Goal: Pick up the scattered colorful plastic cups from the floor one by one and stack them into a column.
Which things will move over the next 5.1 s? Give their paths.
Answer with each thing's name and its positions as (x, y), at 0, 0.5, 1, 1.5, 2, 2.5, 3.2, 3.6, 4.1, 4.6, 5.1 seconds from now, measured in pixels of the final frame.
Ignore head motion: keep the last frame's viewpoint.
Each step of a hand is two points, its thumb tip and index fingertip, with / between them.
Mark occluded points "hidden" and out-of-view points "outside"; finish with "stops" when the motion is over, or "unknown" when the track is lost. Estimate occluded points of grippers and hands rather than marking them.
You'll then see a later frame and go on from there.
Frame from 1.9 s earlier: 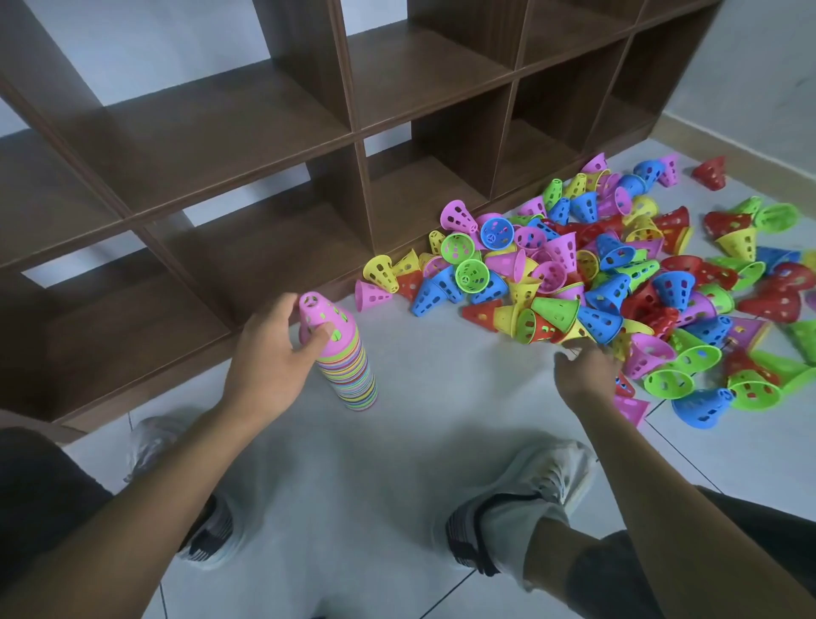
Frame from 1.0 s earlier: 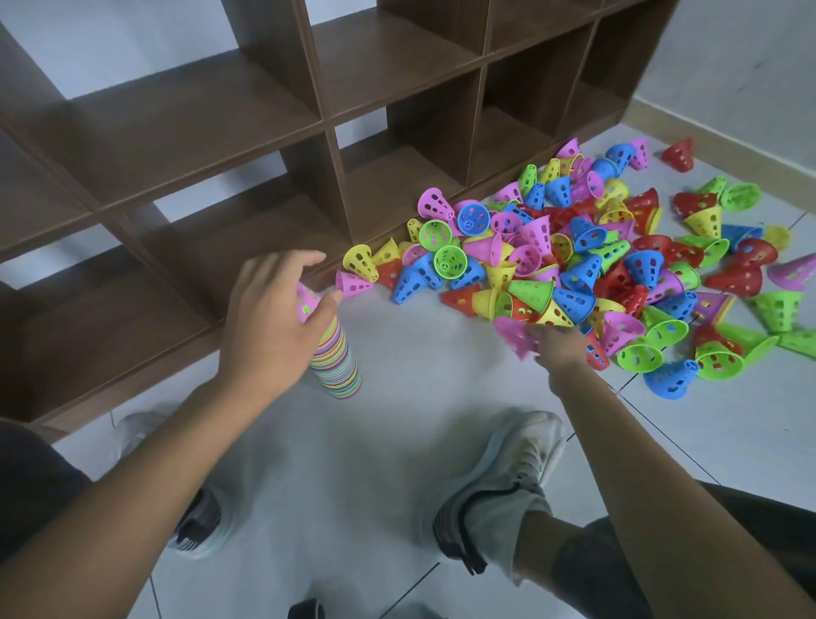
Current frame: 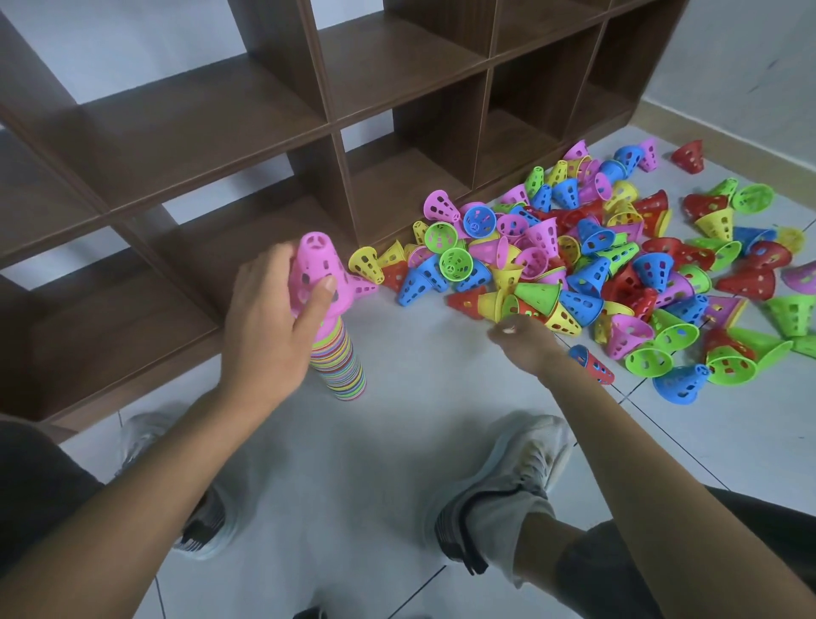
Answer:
pink perforated cup: (320, 276) (305, 307) (296, 312) (296, 312) (296, 312) (296, 312) hidden hidden hidden hidden hidden
red cup with blue cup nested inside: (592, 365) (585, 382) (523, 308) (359, 239) (244, 240) (256, 276) (277, 270) (288, 264) stops
blue perforated cup: (413, 287) (413, 287) (413, 287) (413, 287) (413, 287) (413, 287) (407, 282) (400, 290) (338, 257) (267, 183) (288, 254)
left hand: (323, 278)/(305, 272) (305, 310)/(283, 312) (318, 306)/(290, 271) (355, 276)/(325, 224) (309, 256)/(284, 221) (315, 289)/(288, 262) (320, 294)/(300, 265) (297, 267)/(287, 259) (289, 237)/(277, 226) (269, 198)/(254, 179) (307, 275)/(289, 261)
right hand: (489, 330)/(496, 330) (562, 408)/(583, 384) (505, 325)/(517, 320) (401, 233)/(373, 266) (334, 241)/(300, 287) (421, 268)/(416, 277) (408, 296)/(415, 290) (403, 289)/(412, 289) (375, 232)/(365, 253) (344, 196)/(324, 219) (430, 267)/(439, 261)

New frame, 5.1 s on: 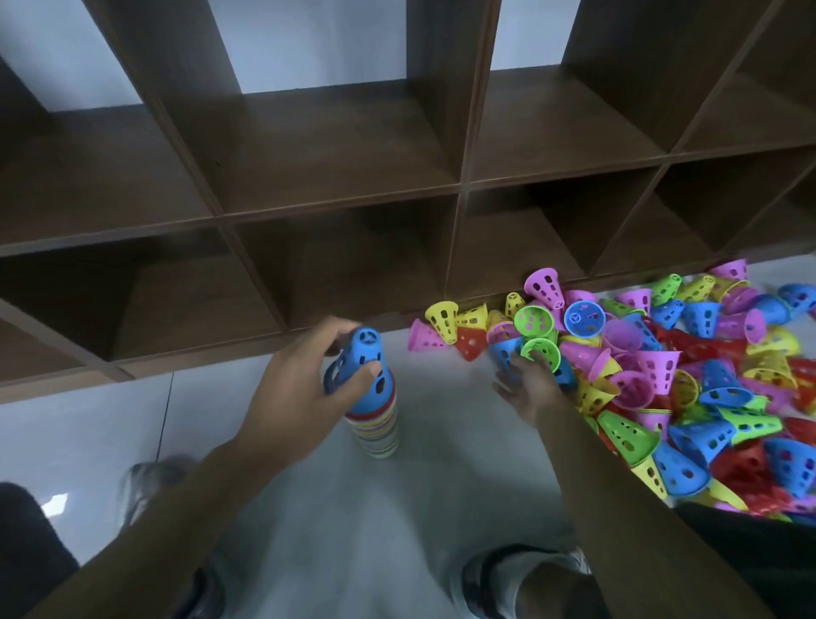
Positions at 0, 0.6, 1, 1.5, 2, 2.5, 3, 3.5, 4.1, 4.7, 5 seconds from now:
green perforated cup: (539, 356) (537, 351) (470, 301) (350, 291) (353, 306) (365, 369) (360, 382) (357, 385) (357, 385) hidden hidden
blue perforated cup: (506, 352) (506, 352) (506, 352) (506, 352) (506, 352) (518, 362) (496, 376) (416, 299) (349, 309) (362, 384) (362, 384)
blue perforated cup: (565, 374) (565, 374) (565, 374) (565, 374) (565, 374) (565, 374) (565, 374) (565, 374) (565, 374) (548, 379) (532, 375)
left hand: (376, 364)/(364, 341) (363, 344)/(360, 332) (371, 324)/(369, 303) (373, 331)/(355, 254) (373, 338)/(349, 272) (389, 406)/(357, 356) (374, 407)/(357, 344) (366, 331)/(353, 291) (343, 298)/(344, 284) (372, 379)/(372, 361) (373, 368)/(371, 346)
right hand: (511, 357)/(523, 350) (525, 360)/(526, 362) (489, 313)/(474, 320) (397, 278)/(375, 301) (496, 330)/(488, 330) (504, 382)/(512, 360) (502, 382)/(507, 380) (453, 296)/(436, 298) (457, 279)/(441, 297) (541, 376)/(541, 371) (538, 379)/(541, 382)

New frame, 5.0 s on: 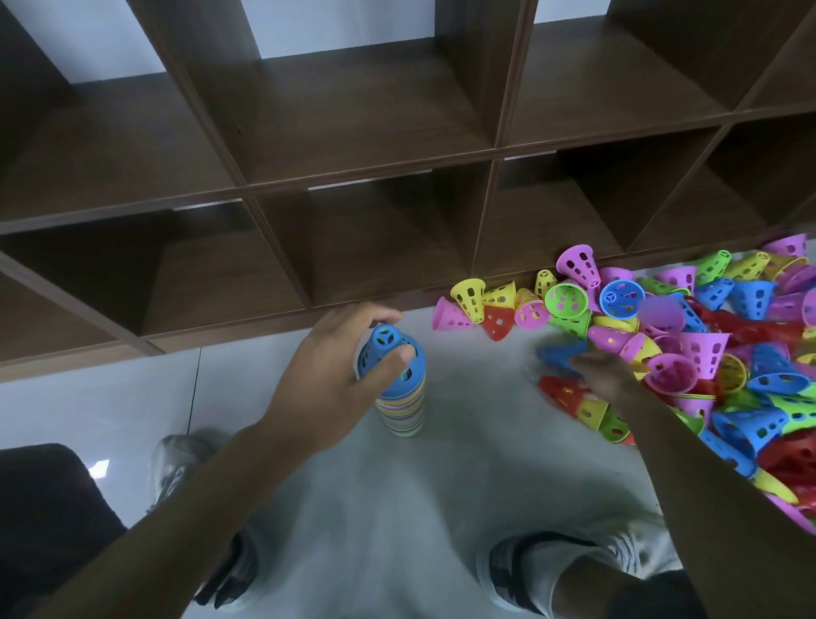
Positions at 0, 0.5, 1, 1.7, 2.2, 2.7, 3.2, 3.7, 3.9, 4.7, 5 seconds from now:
blue perforated cup: (564, 356) (530, 345) (420, 290) (397, 317) (393, 365) (388, 368) (388, 368) (388, 368) (388, 368) (388, 368) hidden
red cup with yellow cup nested inside: (573, 400) (573, 400) (573, 400) (573, 400) (553, 397) (549, 400) (489, 311) (376, 257) (358, 263) (369, 305) (392, 348)
left hand: (404, 345)/(400, 322) (408, 333)/(403, 308) (412, 297)/(401, 268) (379, 278)/(373, 279) (401, 351)/(393, 336) (402, 343)/(387, 314) (400, 321)/(385, 292) (411, 309)/(367, 245) (402, 311)/(359, 256) (396, 355)/(363, 304) (411, 396)/(378, 331)
right hand: (571, 360)/(573, 364) (544, 343)/(543, 348) (502, 263)/(460, 290) (567, 350)/(570, 373) (559, 390)/(562, 370) (564, 380)/(568, 382) (519, 304)/(519, 299) (428, 234)/(415, 225) (415, 233)/(400, 221) (430, 278)/(422, 277) (499, 319)/(492, 318)

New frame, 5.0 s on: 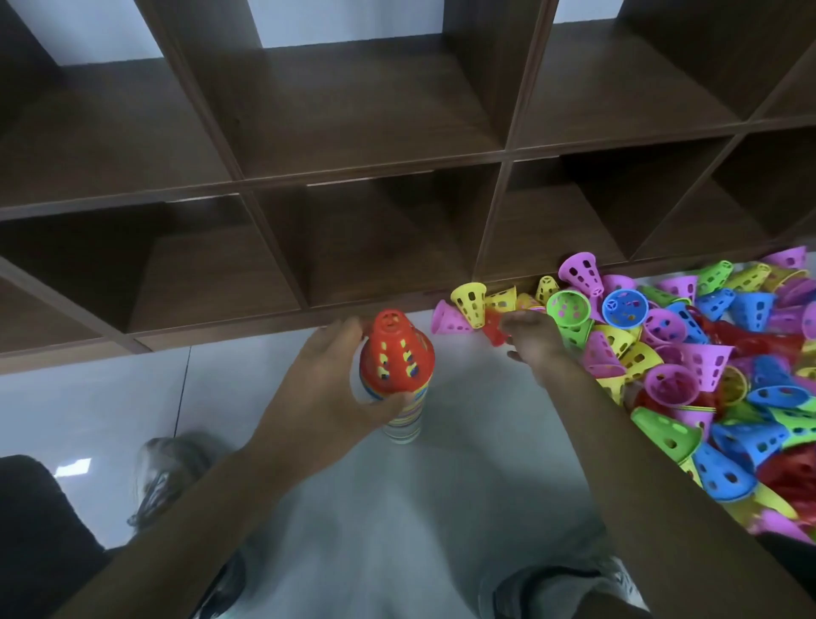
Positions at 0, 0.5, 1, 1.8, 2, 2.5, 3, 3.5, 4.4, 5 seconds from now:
yellow perforated cup: (469, 303) (469, 303) (460, 295) (404, 258) (381, 255) (384, 293) (396, 351) (403, 361) (403, 361) hidden
red perforated cup: (495, 329) (495, 329) (495, 329) (495, 329) (495, 329) (495, 329) (482, 321) (421, 271) (391, 316) (401, 351)
left hand: (415, 408)/(382, 338) (426, 377)/(403, 324) (364, 305)/(370, 304) (406, 303)/(388, 231) (404, 297)/(370, 229) (409, 324)/(386, 299) (419, 389)/(395, 336) (373, 290)/(365, 282) (400, 317)/(386, 297) (419, 368)/(396, 323)
right hand: (502, 326)/(496, 325) (467, 317)/(480, 298) (448, 308)/(480, 305) (418, 250)/(403, 269) (408, 225)/(385, 265) (467, 297)/(474, 298) (481, 324)/(482, 320) (474, 248)/(447, 261) (440, 299)/(437, 298) (444, 344)/(443, 310)

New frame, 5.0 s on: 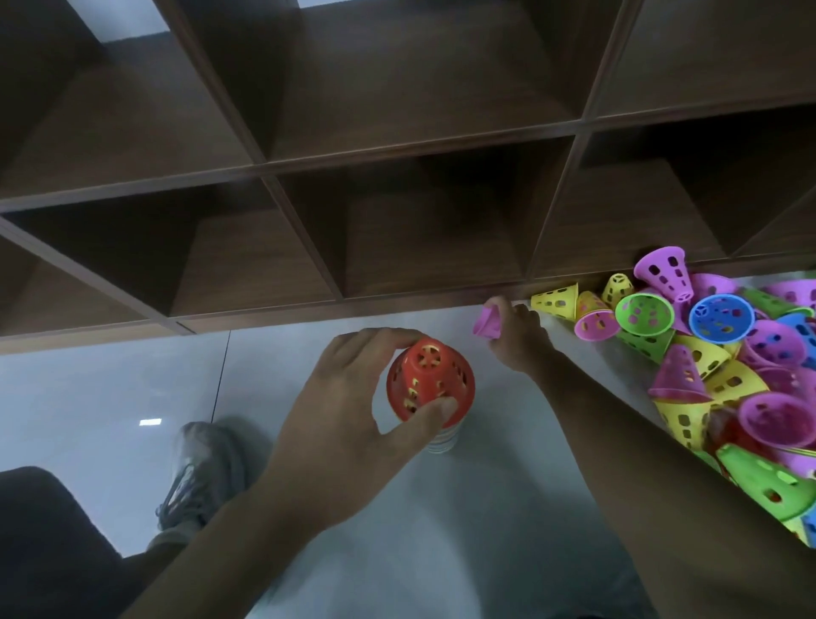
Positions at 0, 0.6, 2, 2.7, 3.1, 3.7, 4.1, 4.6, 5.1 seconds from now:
tall column of stacked multicolored cups: (437, 422) (437, 422) (437, 422) (437, 422) (437, 422) (437, 422) (437, 422) (437, 422) (429, 406)
pink perforated cup: (488, 322) (484, 313) (428, 377) (441, 392) (441, 392) (441, 392) (441, 392) hidden hidden
green perforated cup: (768, 482) (768, 482) (768, 482) (726, 468) (699, 405) (534, 532) (406, 478) (435, 441) (410, 390)
left hand: (451, 407)/(428, 341) (461, 386)/(440, 303) (434, 422)/(399, 370) (484, 430)/(458, 344) (534, 452)/(520, 386) (488, 410)/(481, 350) (421, 375)/(404, 322) (469, 425)/(430, 386) (449, 408)/(411, 337)
right hand: (489, 345)/(490, 307) (480, 334)/(502, 283) (733, 460)/(743, 456) (715, 488)/(757, 447) (679, 407)/(687, 393) (532, 445)/(510, 284) (631, 324)/(600, 316) (615, 429)/(614, 408) (420, 457)/(431, 410)

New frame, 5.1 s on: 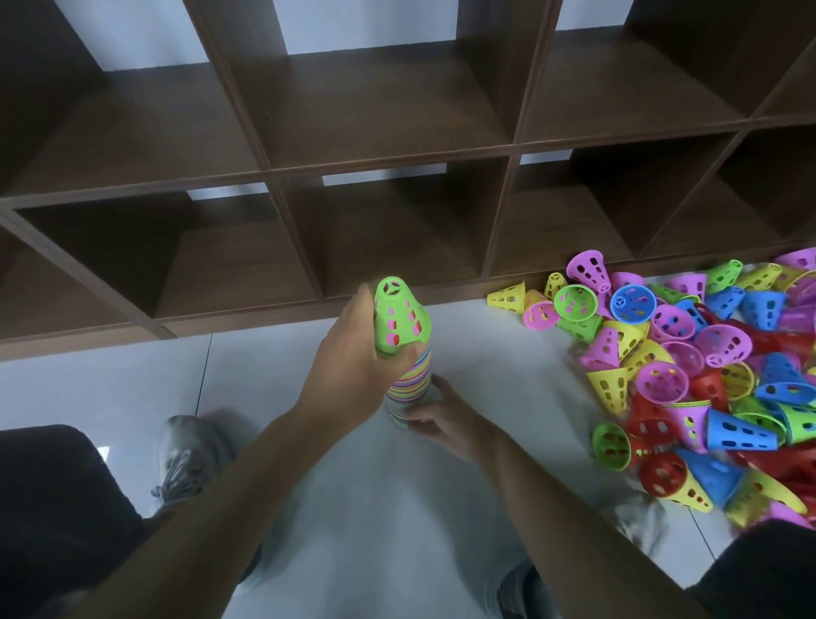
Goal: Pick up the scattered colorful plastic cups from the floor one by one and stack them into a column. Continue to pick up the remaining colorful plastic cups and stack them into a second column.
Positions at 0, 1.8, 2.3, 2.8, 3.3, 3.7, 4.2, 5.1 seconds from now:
tall column of stacked multicolored cups: (407, 370) (382, 339) stops
green perforated cup: (400, 316) (284, 173) hidden hidden hidden hidden hidden hidden
red cup with green cup nested inside: (617, 447) (617, 447) (617, 447) (617, 447) (648, 451) (598, 459) (625, 475) (599, 466)
yellow cup with red cup nested inside: (675, 481) (675, 481) (675, 481) (675, 481) (678, 485) (666, 492) (704, 530) (623, 474)
left hand: (426, 348)/(394, 298) (558, 271)/(549, 245) (674, 360)/(672, 343) (627, 427)/(611, 408) (664, 481)/(648, 437) (603, 481)/(590, 446) (615, 503)/(626, 450) (600, 414)/(608, 394)
right hand: (400, 420)/(407, 385) (594, 346)/(598, 323) outside/(808, 439) (704, 499)/(707, 474) (665, 497)/(701, 461) (653, 503)/(689, 488) (680, 535)/(711, 531) (614, 483)/(642, 460)

